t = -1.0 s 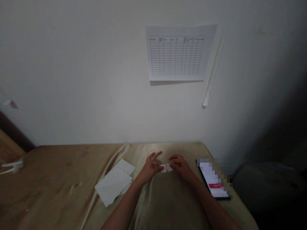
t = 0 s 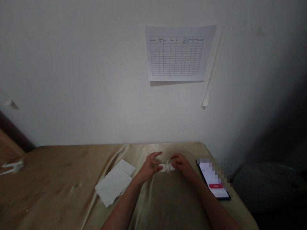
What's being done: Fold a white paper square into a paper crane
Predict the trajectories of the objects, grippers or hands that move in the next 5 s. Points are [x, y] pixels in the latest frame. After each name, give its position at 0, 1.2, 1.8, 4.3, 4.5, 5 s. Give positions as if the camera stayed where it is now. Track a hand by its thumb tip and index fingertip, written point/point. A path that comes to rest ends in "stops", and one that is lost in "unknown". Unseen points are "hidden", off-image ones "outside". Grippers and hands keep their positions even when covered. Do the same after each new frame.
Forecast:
white paper crane: [167, 167] [167, 167] [167, 169] [166, 163] stops
left hand: [163, 168]/[162, 170] [165, 168]/[165, 166] [165, 169]/[164, 169] [159, 161]/[160, 160] [159, 161]/[160, 160] [159, 160]/[157, 156]
right hand: [172, 163]/[173, 167] [169, 166]/[169, 167] [171, 167]/[171, 169] [173, 163]/[173, 165] [174, 162]/[172, 161] [174, 164]/[172, 161]

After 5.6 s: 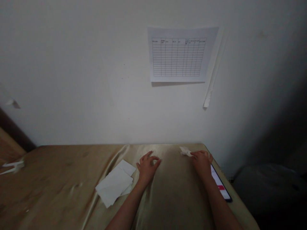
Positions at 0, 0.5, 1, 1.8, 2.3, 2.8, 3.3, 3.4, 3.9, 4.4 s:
white paper crane: [185, 151] [198, 149] [199, 150] stops
white paper square: hidden hidden hidden hidden hidden hidden [124, 175] [125, 175] [147, 163] [161, 166]
left hand: [159, 161]/[158, 160] [158, 161]/[158, 161] [160, 163]/[159, 162] [158, 167]/[158, 163] [149, 164]/[149, 161] [129, 184]/[128, 175] [131, 166]/[131, 168] [132, 165]/[132, 166] [156, 165]/[156, 167] [166, 171]/[167, 168]
right hand: [194, 157]/[190, 154] [203, 155]/[203, 155] [205, 158]/[204, 157] [172, 165]/[171, 157] [172, 167]/[171, 158] [172, 167]/[171, 158] [173, 167]/[172, 158] [173, 168]/[171, 158] [174, 166]/[172, 159] [174, 164]/[171, 159]

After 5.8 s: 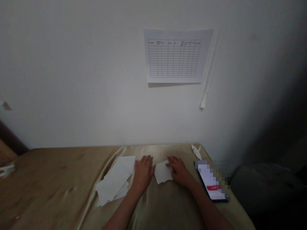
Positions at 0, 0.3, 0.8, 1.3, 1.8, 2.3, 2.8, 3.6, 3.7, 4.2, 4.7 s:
left hand: [153, 166]/[152, 158] [163, 175]/[163, 166] [163, 175]/[160, 163] [161, 178]/[161, 164] [159, 179]/[158, 162] [160, 183]/[161, 170] [159, 175]/[160, 175] stops
right hand: [175, 173]/[166, 165] [172, 175]/[163, 163] [166, 175]/[167, 162] [171, 173]/[168, 162] [175, 172]/[169, 162] [178, 178]/[168, 169] [173, 171]/[170, 170] [173, 168]/[170, 168] stops

